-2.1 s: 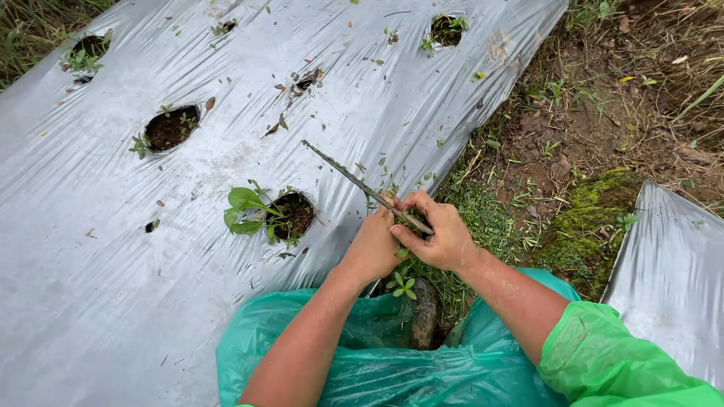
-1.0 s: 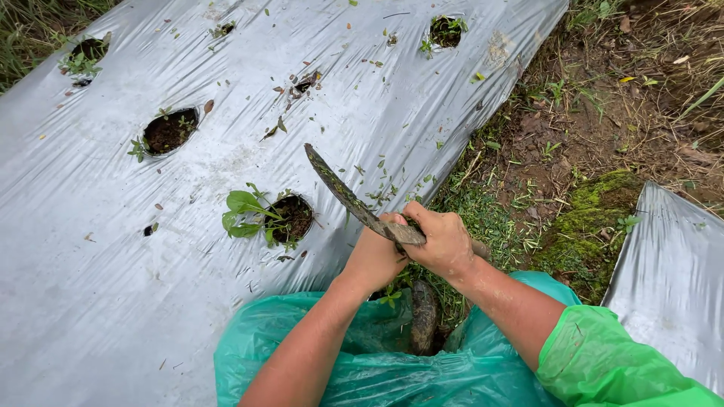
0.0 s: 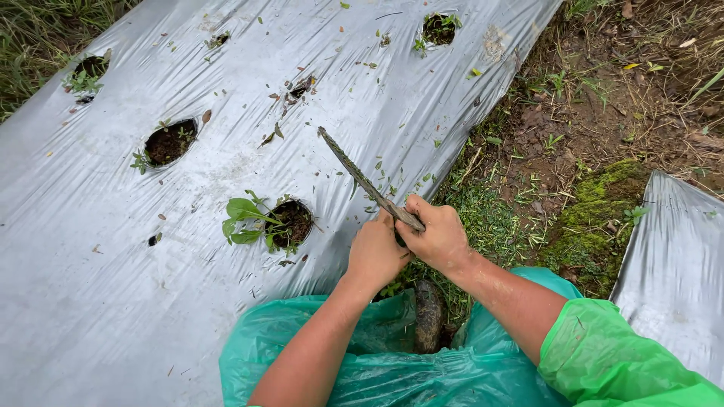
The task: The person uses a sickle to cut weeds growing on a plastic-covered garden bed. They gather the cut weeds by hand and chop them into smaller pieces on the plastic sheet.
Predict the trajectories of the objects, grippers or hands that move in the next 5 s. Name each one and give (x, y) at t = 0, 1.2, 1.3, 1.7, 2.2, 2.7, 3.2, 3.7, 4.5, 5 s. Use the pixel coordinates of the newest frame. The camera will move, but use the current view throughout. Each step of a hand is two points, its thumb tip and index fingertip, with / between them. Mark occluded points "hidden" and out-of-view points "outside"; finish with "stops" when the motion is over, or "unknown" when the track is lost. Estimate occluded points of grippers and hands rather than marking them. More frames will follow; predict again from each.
curved sickle with wooden handle: (385, 203) (384, 254) (385, 251) (391, 235) (394, 220) (393, 231) (395, 216) (389, 241) (401, 205) (399, 237)
bunch of green weeds: (400, 249) (323, 216) (326, 214) (344, 208) (365, 209) (340, 212) (352, 211) (340, 209) (366, 204) (340, 227)
left hand: (407, 234)/(398, 220) (332, 206)/(312, 228) (337, 198)/(322, 229) (350, 207)/(347, 223) (374, 223)/(363, 234) (363, 209)/(355, 225) (366, 215)/(359, 231) (353, 195)/(348, 217) (380, 205)/(364, 212) (360, 213)/(351, 231)
right hand: (397, 219)/(417, 222) (410, 243)/(439, 258) (413, 235)/(438, 256) (414, 221)/(437, 247) (414, 214)/(438, 240) (420, 222)/(447, 246) (423, 214)/(448, 238) (417, 226)/(443, 248) (418, 212)/(444, 235) (426, 219)/(450, 243)

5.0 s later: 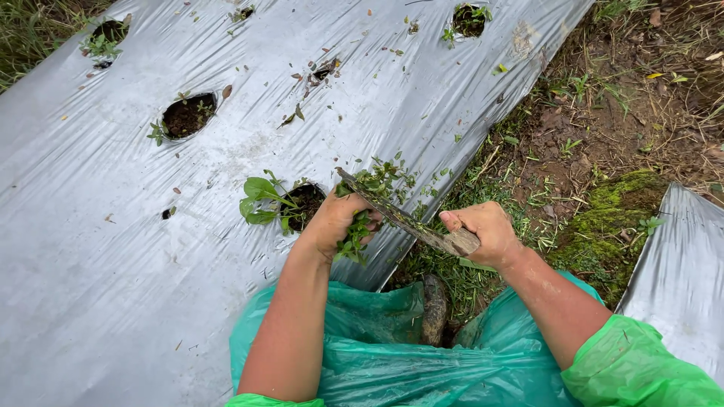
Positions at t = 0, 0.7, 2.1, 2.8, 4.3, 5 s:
curved sickle with wooden handle: (416, 230) (417, 227) (400, 237) (410, 218) (419, 200) (420, 195)
bunch of green weeds: (360, 215) (361, 220) (353, 188) (369, 188) stops
left hand: (382, 202)/(371, 219) (381, 211)/(366, 218) (365, 193)/(358, 198) (371, 203)/(366, 203) (391, 200)/(369, 174) (381, 198)/(362, 175)
right hand: (446, 213)/(469, 239) (446, 215)/(472, 239) (423, 219)/(448, 244) (437, 211)/(461, 236) (439, 211)/(466, 235) (439, 207)/(465, 231)

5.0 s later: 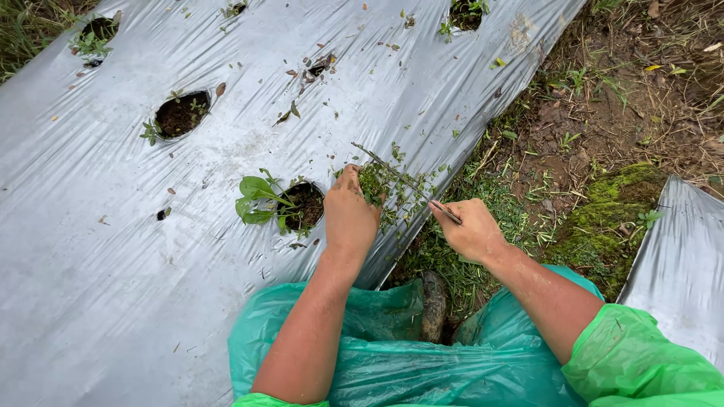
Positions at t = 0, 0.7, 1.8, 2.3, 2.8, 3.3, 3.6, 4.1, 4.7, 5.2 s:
curved sickle with wooden handle: (419, 193) (423, 184) (415, 192) (414, 192) (413, 191) (409, 193) (412, 192) (441, 159) (388, 222) (388, 215)
bunch of green weeds: (370, 185) (371, 184) (370, 184) (365, 183) (369, 184) (372, 186) (377, 186) (410, 204) (423, 217) (420, 226)
left hand: (379, 196)/(360, 173) (382, 195)/(355, 168) (376, 192)/(347, 168) (377, 187)/(359, 172) (381, 184)/(353, 166) (383, 183)/(356, 164) (388, 182)/(364, 166) (425, 213)/(416, 198) (433, 228)/(428, 199) (425, 228)/(419, 193)
right hand: (438, 206)/(464, 229) (435, 203)/(461, 231) (424, 214)/(450, 242) (424, 212)/(451, 241) (423, 209)/(450, 238) (418, 214)/(446, 243) (421, 211)/(448, 241) (438, 194)/(430, 194) (408, 224)/(405, 202) (413, 222)/(407, 217)

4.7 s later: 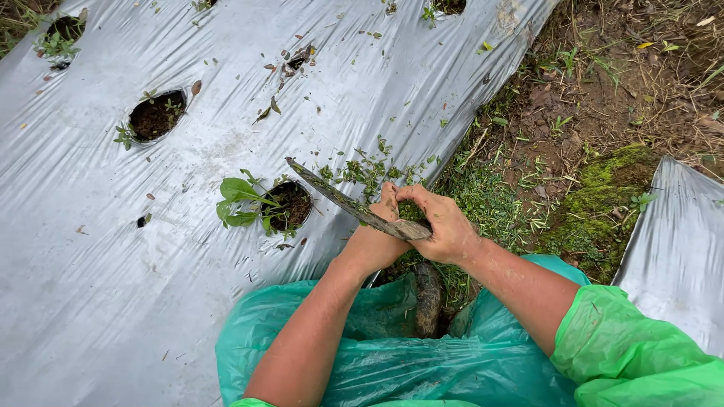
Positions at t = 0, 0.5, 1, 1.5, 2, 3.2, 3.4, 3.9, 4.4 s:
curved sickle with wooden handle: (373, 219) (374, 212) (422, 156) (422, 158) (391, 178) (382, 244) (377, 249) (380, 249) (381, 239)
bunch of green weeds: (409, 213) (407, 222) (411, 209) (409, 207) (405, 206) (341, 177) (336, 176) (341, 177) (348, 180)
left hand: (421, 223)/(414, 193) (412, 223)/(405, 187) (422, 219)/(417, 191) (402, 191)/(394, 183) (401, 193)/(384, 178) (334, 179)/(322, 168) (332, 180)/(323, 170) (341, 181)/(334, 175) (351, 185)/(347, 182)
right hand: (394, 221)/(390, 198) (399, 218)/(394, 213) (426, 183)/(431, 197) (425, 188)/(426, 205) (415, 196)/(416, 208) (408, 232)/(435, 244) (403, 227)/(429, 243) (407, 221)/(429, 237) (404, 218)/(427, 236)

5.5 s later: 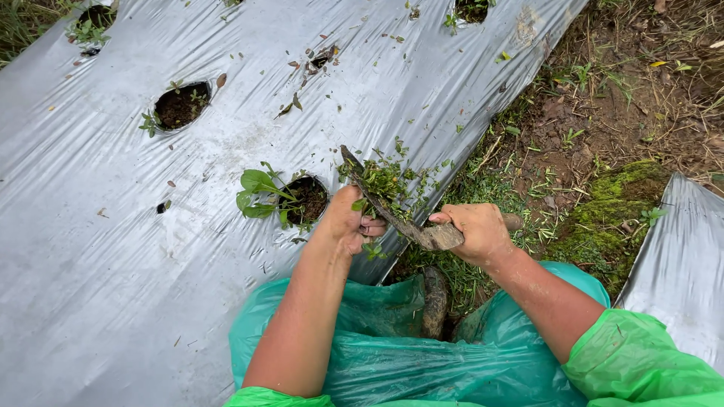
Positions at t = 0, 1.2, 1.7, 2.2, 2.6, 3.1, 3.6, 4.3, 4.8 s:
curved sickle with wooden handle: (405, 228) (395, 236) (395, 235) (398, 214) (399, 226) (421, 191) (397, 226) (399, 223) (412, 189)
bunch of green weeds: (373, 190) (357, 174) (354, 175) (368, 183) (361, 178) (373, 181) (359, 177) (362, 183) (390, 194)
left hand: (371, 194)/(367, 201) (346, 169)/(355, 167) (344, 167)/(351, 164) (339, 171)/(346, 167) (338, 166)/(327, 159) (353, 176)/(339, 164) (346, 184)/(323, 162) (344, 164)/(344, 164) (379, 181)/(376, 173)
right hand: (433, 211)/(453, 233) (421, 217)/(440, 238) (422, 217)/(442, 237) (423, 205)/(440, 226) (429, 218)/(443, 238) (439, 210)/(455, 237) (423, 222)/(438, 244) (425, 215)/(446, 240) (418, 218)/(432, 217)

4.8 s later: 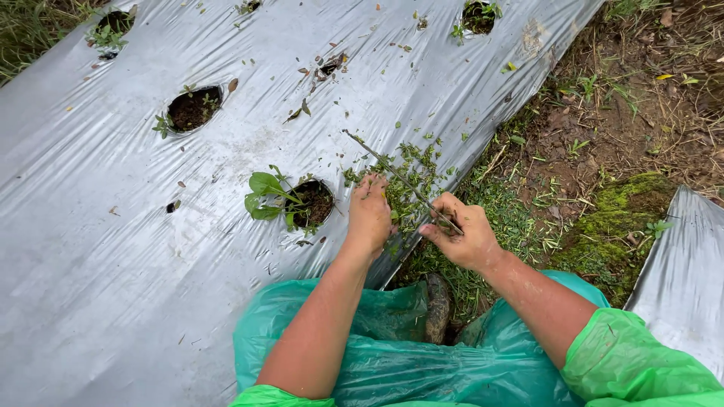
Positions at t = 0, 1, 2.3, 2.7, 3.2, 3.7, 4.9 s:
curved sickle with wooden handle: (416, 193) (380, 240) (402, 175) (434, 174) (439, 165) (392, 217) (370, 242)
bunch of green weeds: (394, 198) (417, 225) (410, 202) (410, 202) (411, 194) (342, 175) (326, 170)
left hand: (384, 185)/(380, 177) (424, 210)/(416, 208) (401, 194)/(399, 187) (412, 202)/(406, 189) (408, 187)/(405, 189) (318, 154)/(318, 148) (306, 157)/(322, 162)
right hand: (421, 222)/(435, 221) (408, 235)/(410, 207) (416, 196)/(420, 203) (420, 191)/(419, 199) (426, 185)/(419, 198) (409, 218)/(434, 241) (397, 229)/(415, 237)

